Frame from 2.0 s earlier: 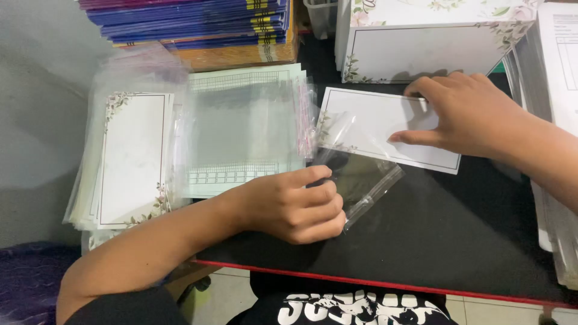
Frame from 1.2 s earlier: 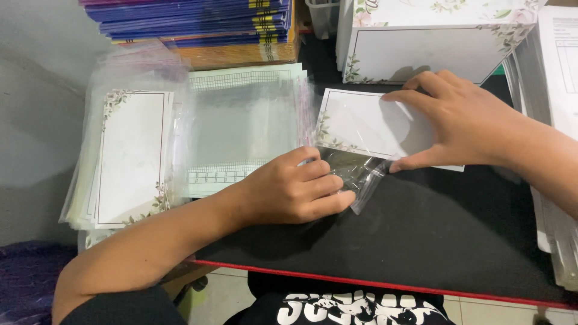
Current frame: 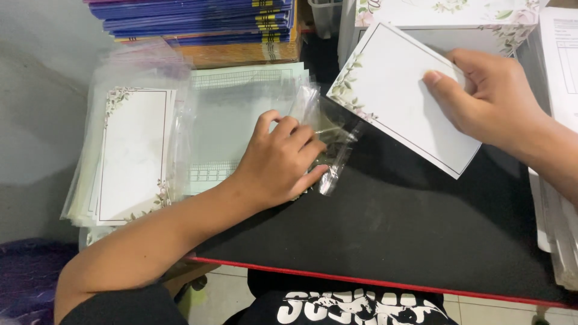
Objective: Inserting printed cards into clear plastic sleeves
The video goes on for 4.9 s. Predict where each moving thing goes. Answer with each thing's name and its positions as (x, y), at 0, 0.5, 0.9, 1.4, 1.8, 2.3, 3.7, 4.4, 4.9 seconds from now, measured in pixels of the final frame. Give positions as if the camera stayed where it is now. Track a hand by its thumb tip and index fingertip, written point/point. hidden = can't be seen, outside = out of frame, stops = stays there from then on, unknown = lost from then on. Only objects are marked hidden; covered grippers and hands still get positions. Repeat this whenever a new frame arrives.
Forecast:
white floral invitation card: (411, 97) (425, 159) (424, 165) (422, 170) (422, 172) (426, 177) (406, 170) (412, 171) (413, 175)
clear plastic sleeve: (322, 144) (317, 137) (322, 138) (325, 140) (325, 142) (323, 143) (324, 150) (327, 145) (332, 151)
left hand: (326, 166)/(317, 147) (322, 148)/(318, 145) (323, 146)/(320, 147) (326, 151)/(322, 151) (327, 153)/(321, 152) (327, 155)/(323, 154) (322, 184)/(352, 158) (334, 187)/(358, 152) (341, 179)/(371, 172)
right hand: (431, 77)/(466, 96) (408, 133)/(437, 143) (403, 145)/(403, 104) (405, 200)/(398, 135) (395, 194)/(404, 135) (400, 168)/(401, 141) (388, 160)/(364, 127) (402, 127)/(371, 119) (399, 132)/(364, 105)

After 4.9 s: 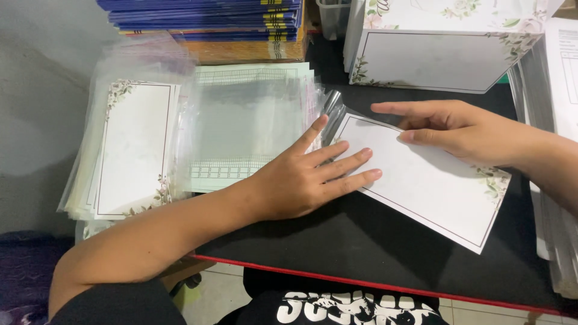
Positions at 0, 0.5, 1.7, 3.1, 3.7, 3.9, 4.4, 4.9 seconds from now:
white floral invitation card: (417, 179) (411, 177) (423, 206) (391, 120) (376, 132) (348, 158) (320, 193) (362, 178)
clear plastic sleeve: (338, 152) (346, 163) (339, 214) (349, 172) (348, 162) (338, 170) (329, 184) (365, 165)
left hand: (346, 180)/(376, 174) (358, 191)/(388, 190) (345, 182)/(352, 165) (324, 137)/(326, 144) (323, 137)/(324, 147) (324, 136)/(321, 145) (331, 143)/(325, 152) (325, 141)/(337, 127)
right hand: (404, 135)/(370, 107) (401, 137)/(370, 121) (411, 173)/(386, 173) (444, 69)/(433, 43) (434, 89)/(417, 50) (423, 115)/(392, 87) (407, 161)/(392, 163) (401, 140)/(374, 139)

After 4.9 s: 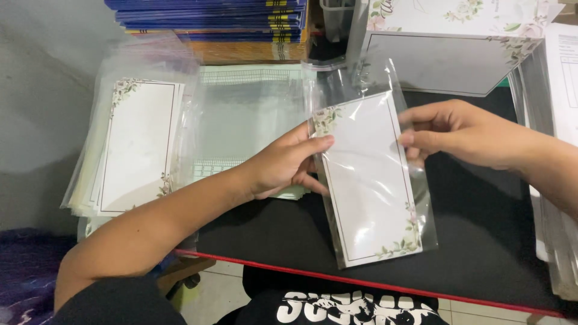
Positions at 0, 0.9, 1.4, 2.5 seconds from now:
white floral invitation card: (366, 179) (385, 209) (384, 208) (389, 181)
clear plastic sleeve: (368, 165) (390, 209) (389, 209) (392, 181)
left hand: (330, 141)/(341, 128) (341, 150)/(344, 147) (342, 163)/(347, 148) (360, 163)/(360, 103)
right hand: (404, 141)/(378, 140) (411, 125)/(397, 136) (410, 125)/(396, 142) (444, 122)/(441, 115)

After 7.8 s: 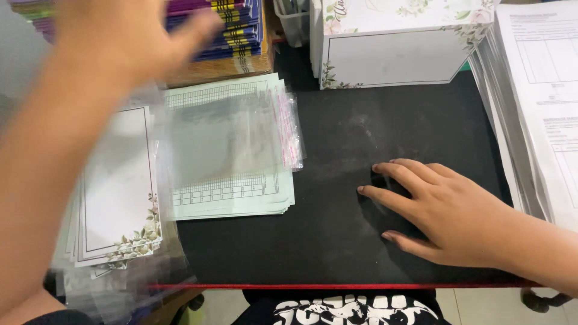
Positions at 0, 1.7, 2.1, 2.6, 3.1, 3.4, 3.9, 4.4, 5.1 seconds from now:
white floral invitation card: (408, 14) hidden (416, 19) (420, 30) (419, 141) (388, 176) (364, 192) (394, 194) (372, 154)
right hand: (387, 237)/(362, 189) (377, 189)/(361, 172) (377, 188)/(362, 172) (376, 185)/(363, 168) (396, 155)/(386, 120) (374, 161)/(370, 160) (408, 168)/(400, 173) (441, 168)/(434, 176) (452, 176)/(421, 163)

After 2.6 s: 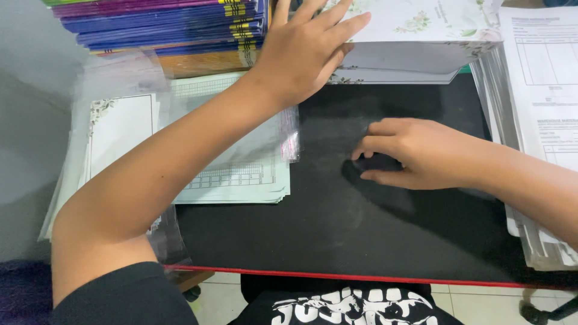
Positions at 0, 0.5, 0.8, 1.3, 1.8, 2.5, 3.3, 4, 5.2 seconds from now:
white floral invitation card: (415, 29) (408, 134) (379, 169) (355, 184) (386, 190) (366, 148) (379, 156) stops
left hand: (345, 43)/(364, 20) (342, 123)/(346, 125) (338, 144)/(316, 159) (320, 159)/(318, 165) (291, 161)/(285, 183) (331, 155)/(332, 163) (311, 224)/(321, 182) (365, 222)/(391, 173) (384, 249)/(405, 178)
right hand: (366, 178)/(355, 161) (383, 146)/(375, 111) (365, 153)/(362, 152) (397, 161)/(391, 167) (431, 164)/(425, 172) (443, 173)/(412, 158) (432, 237)/(435, 174) (390, 251)/(401, 177) (399, 245)/(420, 173)

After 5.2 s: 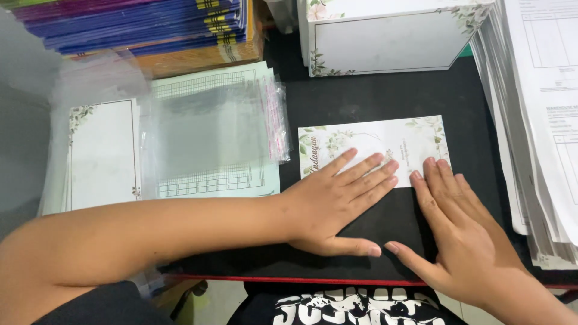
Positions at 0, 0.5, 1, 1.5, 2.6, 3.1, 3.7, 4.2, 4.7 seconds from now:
left hand: (377, 256)/(398, 178) (406, 184)/(415, 170) (422, 206)/(451, 148) (359, 202)/(384, 158) (411, 172)/(445, 146) (373, 186)/(400, 144) (356, 262)/(357, 189) (391, 166)/(409, 151) (385, 222)/(413, 157)
right hand: (393, 249)/(414, 174) (387, 253)/(396, 185) (382, 255)/(386, 186) (385, 250)/(385, 181) (412, 244)/(418, 178) (413, 245)/(415, 180) (406, 248)/(418, 172) (406, 246)/(408, 180) (407, 247)/(409, 179)

